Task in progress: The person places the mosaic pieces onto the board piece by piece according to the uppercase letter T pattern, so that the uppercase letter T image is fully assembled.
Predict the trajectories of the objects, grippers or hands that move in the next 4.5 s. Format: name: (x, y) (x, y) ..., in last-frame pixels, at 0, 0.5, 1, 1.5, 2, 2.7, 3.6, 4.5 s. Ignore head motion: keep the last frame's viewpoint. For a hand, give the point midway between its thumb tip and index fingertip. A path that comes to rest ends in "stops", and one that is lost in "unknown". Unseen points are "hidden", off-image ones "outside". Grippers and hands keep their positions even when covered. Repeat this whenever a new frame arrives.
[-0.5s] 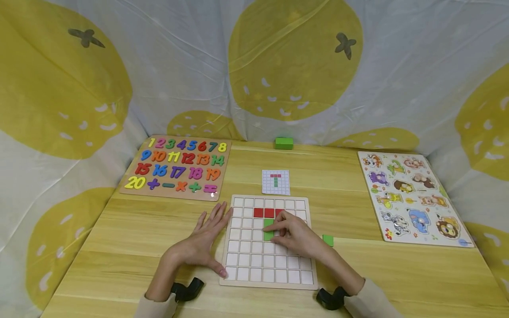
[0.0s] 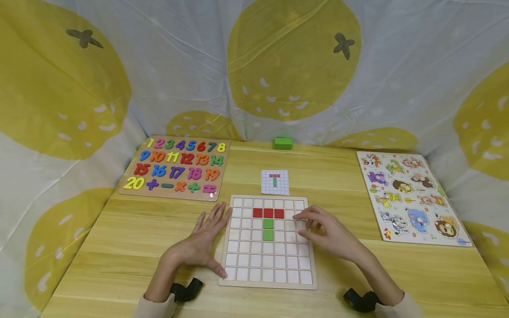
green square mosaic tile: (327, 240) (327, 240) (327, 240) (327, 239) (326, 236) (299, 232) (268, 248) (268, 249)
right hand: (291, 227) (322, 237) (322, 243) (322, 241) (323, 238) (296, 235) (262, 251) (262, 251)

